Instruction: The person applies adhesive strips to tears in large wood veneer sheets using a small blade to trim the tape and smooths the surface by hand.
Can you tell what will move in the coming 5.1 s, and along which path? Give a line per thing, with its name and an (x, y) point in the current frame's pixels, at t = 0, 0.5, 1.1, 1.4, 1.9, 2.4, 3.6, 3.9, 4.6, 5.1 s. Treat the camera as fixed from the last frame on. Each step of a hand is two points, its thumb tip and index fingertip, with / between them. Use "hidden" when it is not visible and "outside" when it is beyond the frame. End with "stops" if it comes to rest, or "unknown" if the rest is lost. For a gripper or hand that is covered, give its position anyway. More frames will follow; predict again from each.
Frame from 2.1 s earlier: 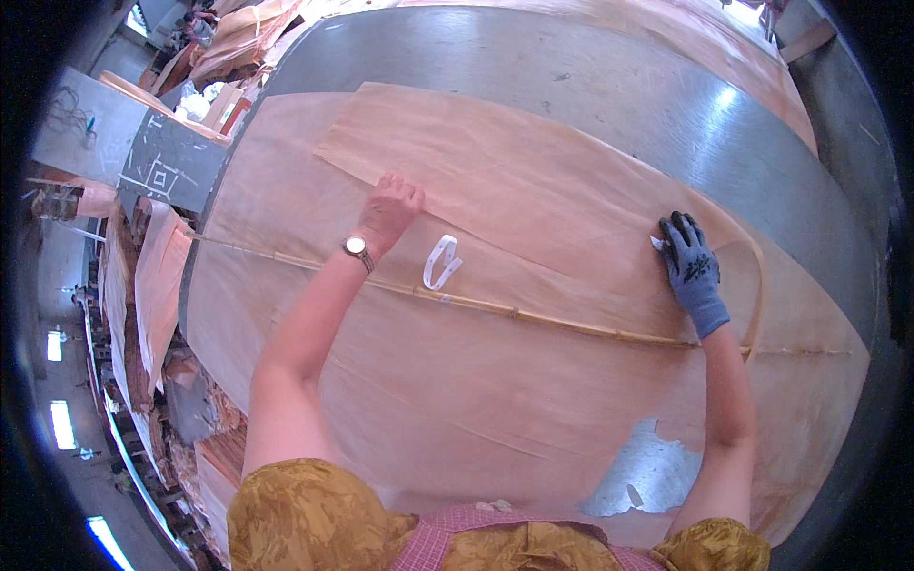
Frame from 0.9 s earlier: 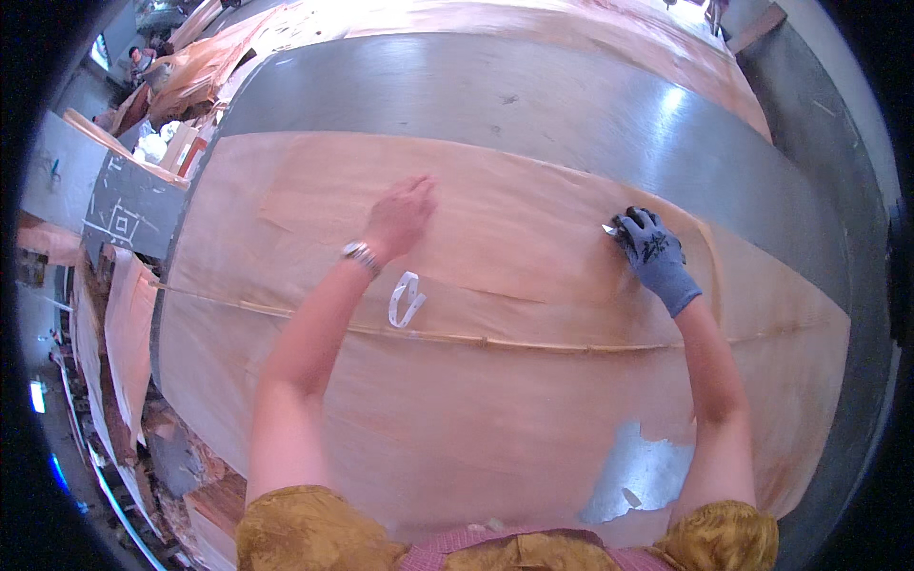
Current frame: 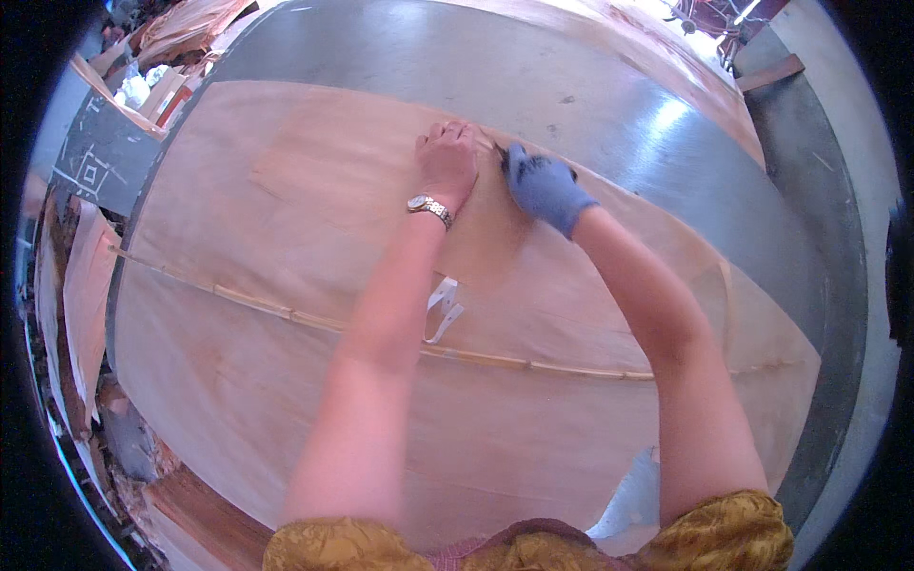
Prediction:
small metal blade knife: (501, 153) (608, 236) (663, 255) (595, 378) (573, 357) (444, 291) (673, 328) (728, 328) (718, 381) (690, 401)
small wood veneer sheet: (471, 228) (471, 228) (471, 228) (509, 265) (468, 246) (479, 248) stops
white adhesive tape strip: (444, 307) (444, 307) (444, 307) (444, 307) (444, 307) (438, 329) (621, 379) (675, 369) (705, 397) (678, 406)
left hand: (468, 141)/(471, 130) (555, 188)/(541, 173) (549, 197)/(533, 174) (556, 205)/(542, 188) (457, 296)/(418, 278) (409, 272)/(426, 252) (433, 272)/(426, 238) (641, 387)/(627, 320) (657, 402)/(681, 353) (669, 397)/(647, 418)
right hand: (516, 172)/(518, 161) (628, 242)/(624, 239) (657, 286)/(661, 259) (616, 379)/(625, 375) (581, 363)/(597, 341) (457, 308)/(456, 297) (649, 353)/(637, 356) (699, 358)/(686, 352) (701, 394)/(699, 388) (689, 410)/(697, 398)

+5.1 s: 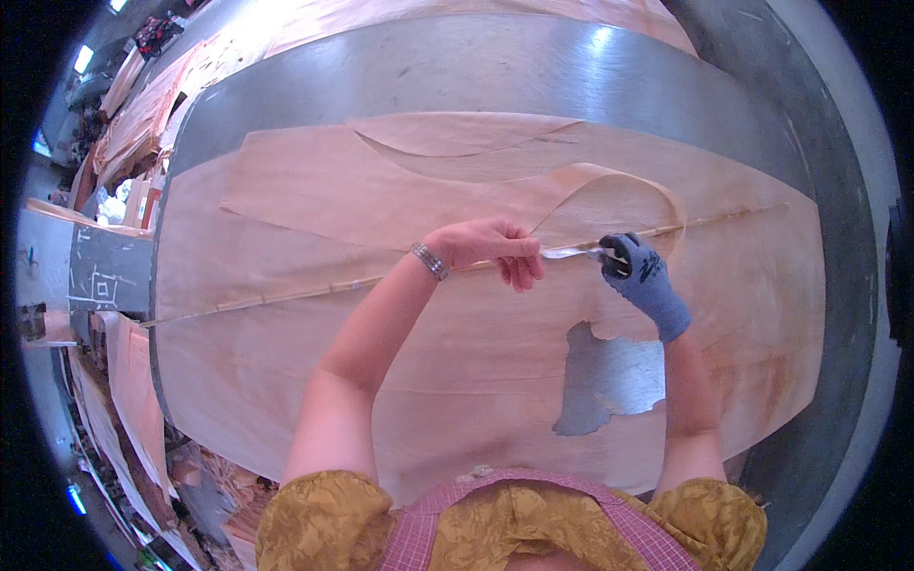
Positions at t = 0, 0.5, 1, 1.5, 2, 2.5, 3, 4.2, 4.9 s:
small metal blade knife: (607, 253) (555, 235) (600, 147) (570, 181) (590, 140) (595, 150) (623, 144) (500, 168) (503, 193)
white adhesive tape strip: (567, 253) (539, 221) (564, 151) (565, 147) (561, 138) (563, 148) (592, 150) (461, 180) (462, 182)
left hand: (539, 244)/(534, 273) (534, 204)/(525, 249) (513, 116)/(527, 148) (544, 127)/(547, 141) (513, 118)/(506, 113) (548, 148)/(554, 132) (548, 147)/(551, 133) (449, 175)/(456, 154) (450, 178)/(459, 158)
right hand: (611, 263)/(614, 247) (540, 243)/(547, 222) (579, 155)/(573, 156) (586, 178)/(588, 156) (573, 143)/(567, 151) (575, 162)/(575, 168) (619, 158)/(624, 166) (482, 172)/(481, 190) (488, 206)/(488, 218)

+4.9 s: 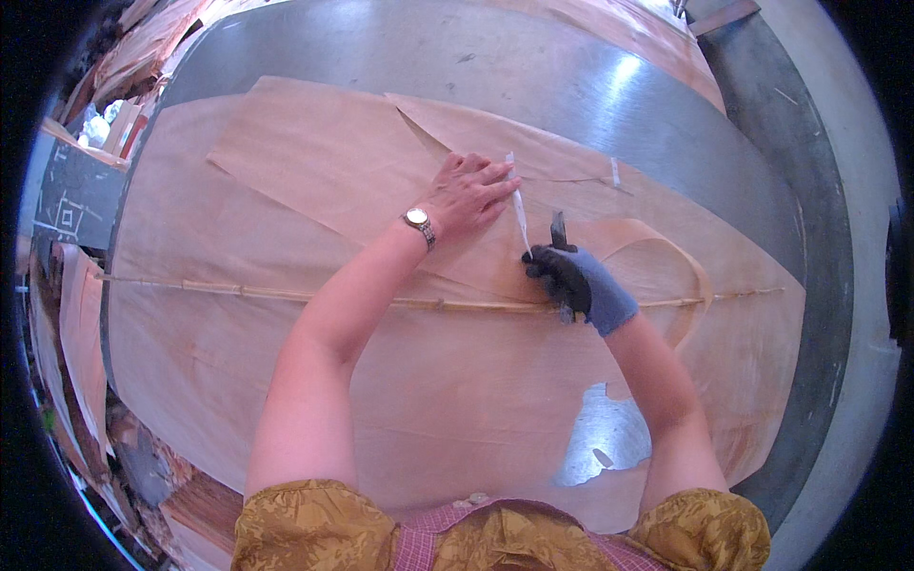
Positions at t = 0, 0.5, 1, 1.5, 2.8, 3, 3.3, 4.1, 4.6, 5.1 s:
small metal blade knife: (558, 237) (545, 212) (571, 168) (447, 122) (442, 123) (438, 122) (457, 105) (516, 272) (752, 417) (709, 432)
small wood veneer sheet: (393, 188) (393, 188) (393, 188) (361, 181) (377, 201) (377, 201) (377, 201) (406, 224) (652, 339) (635, 404)
white adhesive tape strip: (520, 214) (523, 207) (551, 182) (416, 121) (415, 129) (417, 132) (436, 125) (355, 320) (500, 380) (539, 464)
left hand: (501, 202)/(516, 182) (500, 202)/(518, 181) (455, 166)/(451, 138) (381, 145)/(368, 121) (402, 140)/(419, 125) (401, 142)/(417, 128) (396, 139)/(414, 123) (358, 250)/(386, 260) (533, 330)/(520, 326) (557, 439)/(544, 440)
right hand: (540, 248)/(533, 259) (531, 237)/(542, 233) (568, 197)/(571, 203) (427, 131)/(426, 145) (423, 135)/(423, 150) (419, 139)/(422, 151) (446, 126)/(450, 137) (544, 278)/(544, 267) (755, 428)/(762, 419) (709, 436)/(720, 425)

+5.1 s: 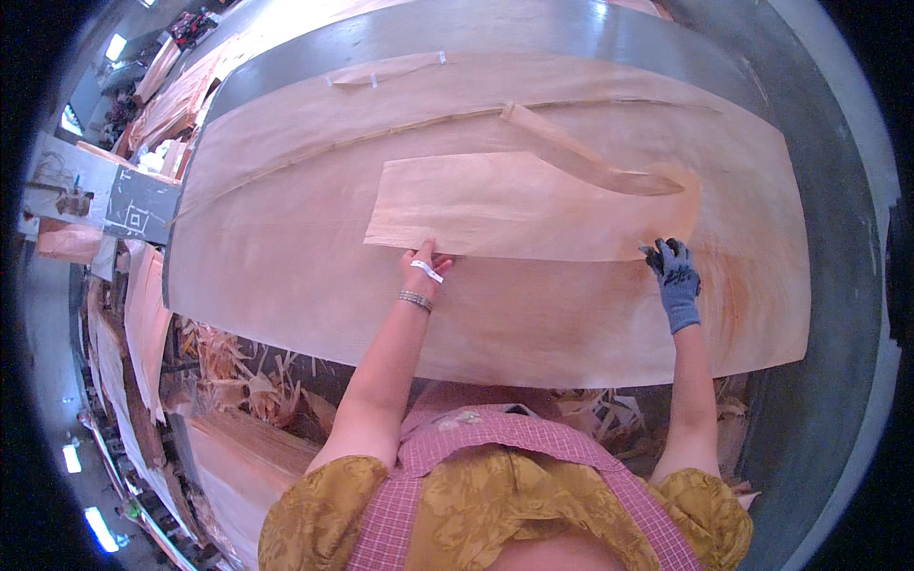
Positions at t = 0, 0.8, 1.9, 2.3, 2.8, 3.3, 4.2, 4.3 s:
small metal blade knife: (648, 253) (579, 259) (386, 233) (409, 254) (471, 267) (519, 269) (393, 201) (389, 205)
small wood veneer sheet: (514, 210) (483, 218) (488, 225) stops
white adhesive tape strip: (427, 270) (420, 287) hidden hidden hidden hidden hidden hidden
left hand: (431, 237)/(428, 245) (416, 253)/(414, 262) (375, 241)/(370, 227) (382, 242)/(373, 227) (397, 244)/(370, 226) (429, 244)/(405, 216) (443, 237)/(415, 216) (444, 237)/(416, 216)
right hand: (652, 258)/(661, 241) (576, 261)/(591, 233) (396, 246)/(402, 238) (419, 268)/(424, 256) (488, 274)/(493, 264) (538, 269)/(538, 265) (405, 198)/(405, 192) (401, 201)/(400, 196)

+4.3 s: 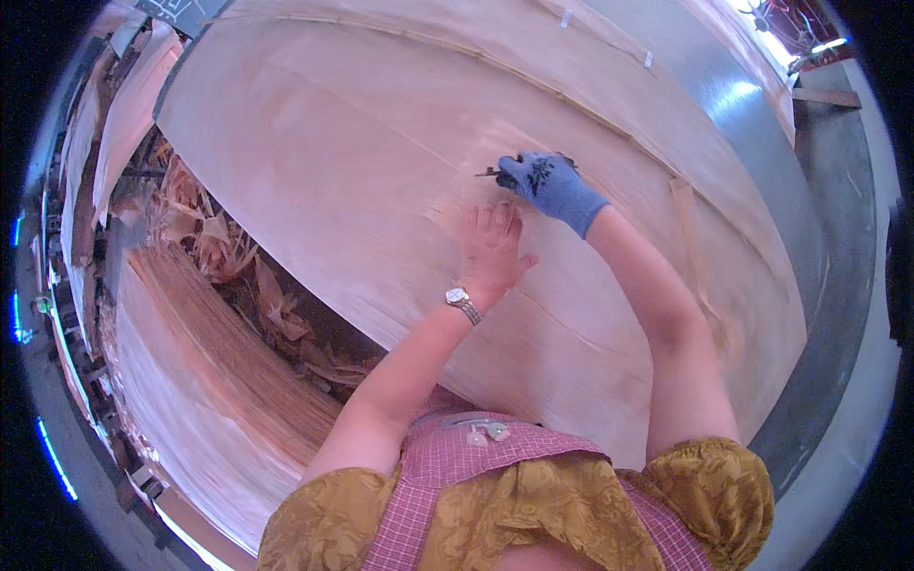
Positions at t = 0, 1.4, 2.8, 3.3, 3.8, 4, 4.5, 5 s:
small metal blade knife: (493, 173) (618, 209) (662, 373) (701, 367) (648, 411) (624, 296) (623, 295) (640, 292)
white adhesive tape strip: hidden hidden hidden hidden hidden (562, 245) (542, 260) (514, 281)
long curled veneer offcut: hidden (696, 243) (695, 360) (694, 356) (667, 416) hidden hidden hidden
small triangular veneer scrap: hidden hidden (560, 162) (560, 162) (560, 162) (560, 162) (546, 181) (308, 348)
left hand: (532, 255)/(517, 212) (497, 204)/(521, 164) (567, 244)/(595, 196) (570, 239)/(600, 194) (567, 235)/(596, 182) (581, 232)/(600, 178) (490, 158)/(501, 150) (561, 206)/(562, 215)
right hand: (510, 181)/(512, 172) (634, 225)/(637, 218) (660, 386)/(666, 380) (692, 381)/(708, 368) (642, 427)/(648, 419) (627, 310)/(632, 311) (623, 307)/(630, 307) (630, 311)/(626, 299)

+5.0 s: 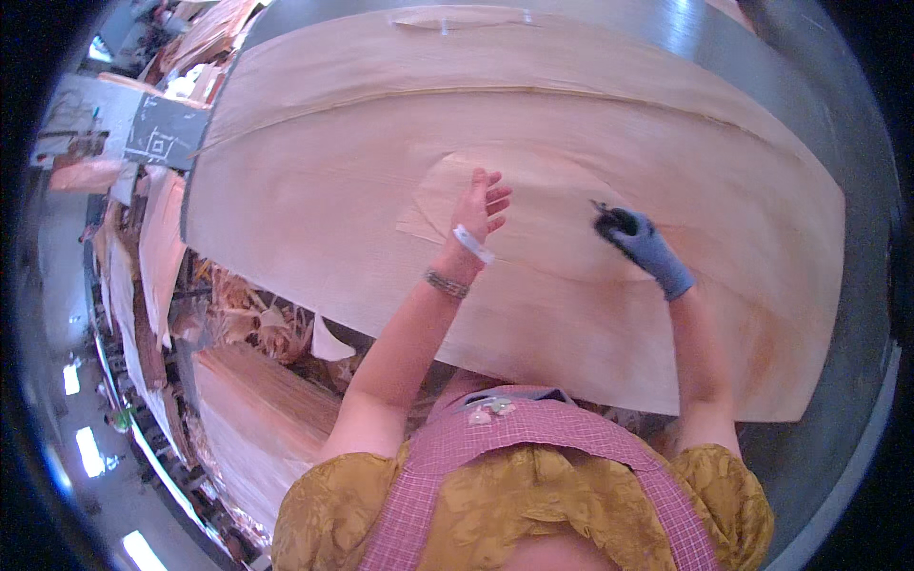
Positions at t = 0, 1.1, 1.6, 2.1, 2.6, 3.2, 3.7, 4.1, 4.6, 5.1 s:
small metal blade knife: (601, 210) (680, 286) (584, 334) (355, 248) (227, 183) (110, 150) (121, 181) (122, 202) (210, 276) (412, 345)
white adhesive tape strip: (474, 244) (677, 286) hidden hidden hidden hidden hidden hidden (612, 275) (612, 275)
white adhesive tape strip: hidden hidden hidden hidden hidden (123, 146) (112, 157) (135, 206) (199, 295) (348, 334)
left hand: (474, 169)/(495, 178) (646, 297)/(662, 269) (428, 301)/(420, 301) (212, 256)/(220, 253) (127, 162)/(131, 161) (130, 162)/(133, 161) (126, 177)/(135, 165) (110, 191)/(121, 178) (203, 268)/(207, 267) (395, 250)/(406, 219)
right hand: (597, 230)/(594, 222) (673, 294)/(678, 305) (570, 333)/(568, 343) (348, 256)/(353, 261) (222, 192)/(230, 199) (111, 159)/(113, 153) (118, 185)/(120, 183) (123, 213)/(122, 203) (201, 283)/(213, 268) (394, 330)/(401, 324)

